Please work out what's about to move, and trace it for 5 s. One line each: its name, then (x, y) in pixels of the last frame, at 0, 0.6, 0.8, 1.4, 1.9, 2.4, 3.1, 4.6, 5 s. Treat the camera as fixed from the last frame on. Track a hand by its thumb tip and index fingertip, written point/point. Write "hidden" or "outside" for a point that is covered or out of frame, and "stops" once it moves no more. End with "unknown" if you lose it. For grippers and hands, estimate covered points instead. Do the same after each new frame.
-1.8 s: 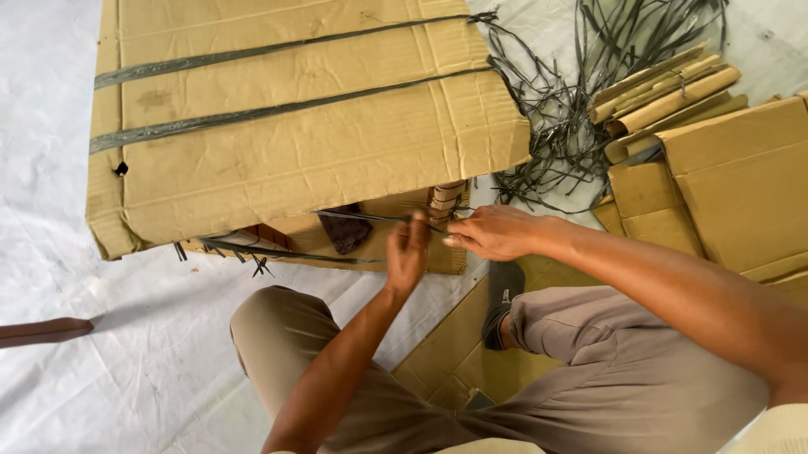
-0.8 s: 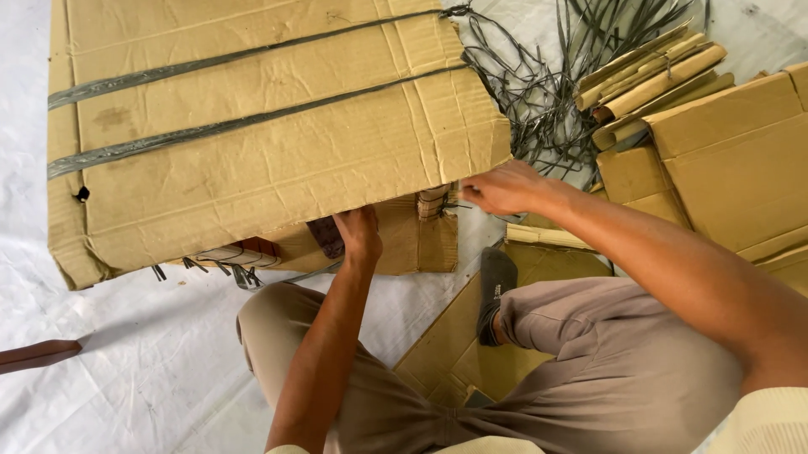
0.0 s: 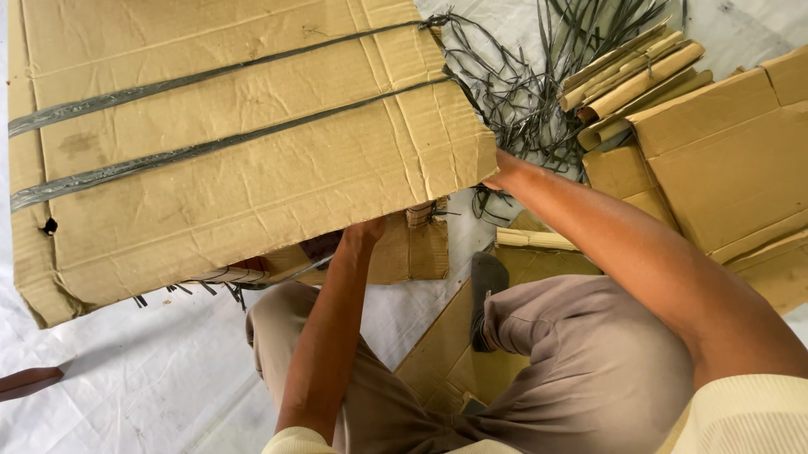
black plastic tying string: (309, 267) (304, 271) (299, 274) (226, 343) (38, 290) (123, 73) (234, 74) (282, 35) (230, 38)
left hand: (383, 196)/(382, 184) (377, 203)/(372, 185) (359, 209)/(356, 193) (184, 302)/(219, 302) outside unknown
right hand: (468, 153)/(464, 151) (463, 128)/(451, 130) (471, 111)/(458, 115) outside (437, 32)/(440, 27) (420, 23)/(424, 18) outside outside outside

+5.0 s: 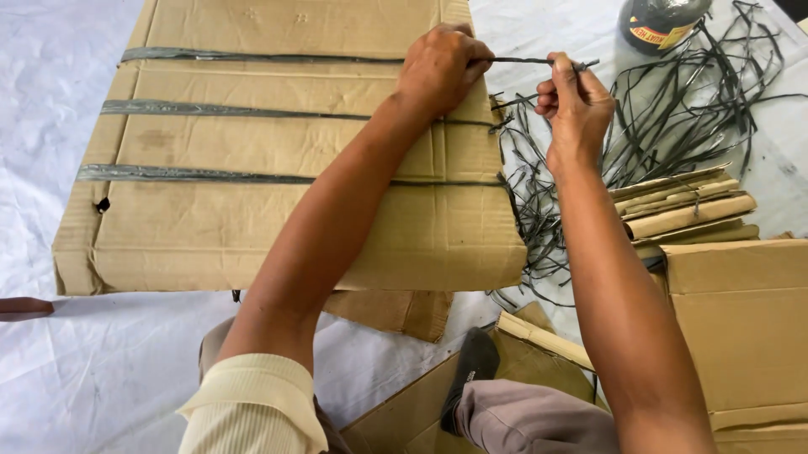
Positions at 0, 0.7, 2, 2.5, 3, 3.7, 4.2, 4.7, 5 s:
black plastic tying string: (316, 58) (311, 62) (307, 55) (304, 61) (301, 65) stops
left hand: (488, 62)/(492, 59) (487, 79)/(492, 74) (477, 65)/(469, 61) (497, 59)/(493, 59) (489, 18)/(474, 56) (489, 33)/(478, 47) (482, 73)/(474, 67) stops
right hand: (557, 60)/(548, 61) (502, 37)/(508, 39) (494, 68)/(492, 72) (500, 59)/(497, 68) (491, 82)/(496, 70) (482, 82)/(491, 78) (487, 70)/(491, 79) (501, 65)/(504, 67) (489, 79)/(478, 95)

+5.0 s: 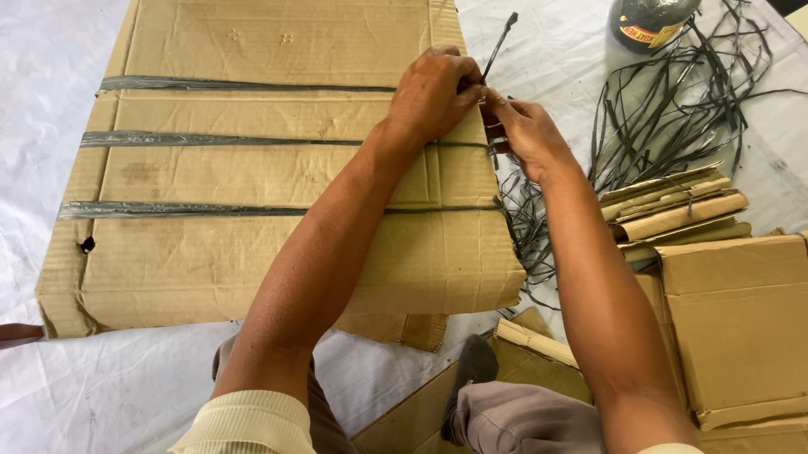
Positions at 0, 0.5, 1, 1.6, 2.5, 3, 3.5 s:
right hand: (491, 95)/(480, 110) (496, 90)/(495, 89) (498, 83)/(502, 89) (490, 95)/(485, 88) (499, 87)/(492, 89) (502, 100)/(494, 105) (499, 113)/(486, 107)

